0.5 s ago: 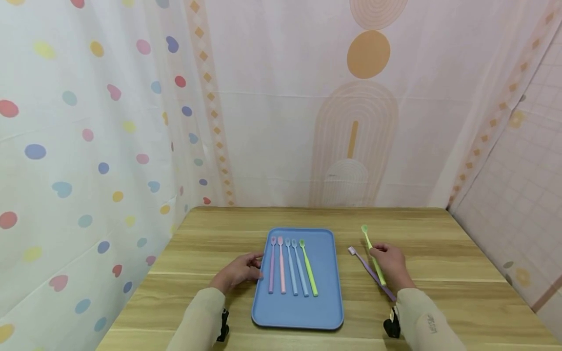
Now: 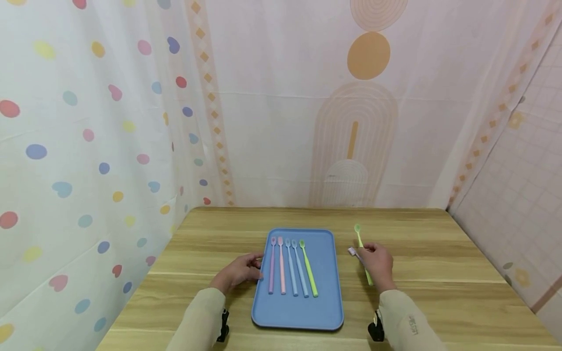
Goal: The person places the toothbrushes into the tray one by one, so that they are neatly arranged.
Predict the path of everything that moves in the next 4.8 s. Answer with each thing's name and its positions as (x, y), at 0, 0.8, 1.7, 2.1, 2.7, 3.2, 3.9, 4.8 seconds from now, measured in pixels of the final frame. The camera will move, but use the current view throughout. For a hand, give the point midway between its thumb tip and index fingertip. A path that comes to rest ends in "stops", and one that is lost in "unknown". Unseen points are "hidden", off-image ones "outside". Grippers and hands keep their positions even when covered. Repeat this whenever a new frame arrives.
lime green toothbrush: (364, 255) (347, 255) (330, 259) (327, 259) (318, 261) (316, 265) (315, 267) (316, 269)
right hand: (348, 249) (332, 248) (315, 251) (312, 252) (303, 254) (301, 258) (301, 260) (312, 248)

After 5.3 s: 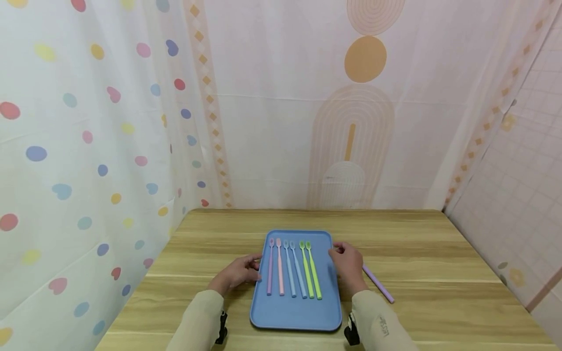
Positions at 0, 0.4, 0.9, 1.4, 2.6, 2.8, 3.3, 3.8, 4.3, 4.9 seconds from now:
light purple toothbrush: (371, 276) (371, 276) (371, 276) (371, 276) (367, 271) (367, 271) (367, 271) (368, 270) (369, 268) (367, 265)
right hand: (319, 246) (324, 246) (337, 247) (353, 251) (351, 269) (351, 269) (352, 269) (352, 269) (353, 267) (353, 263)

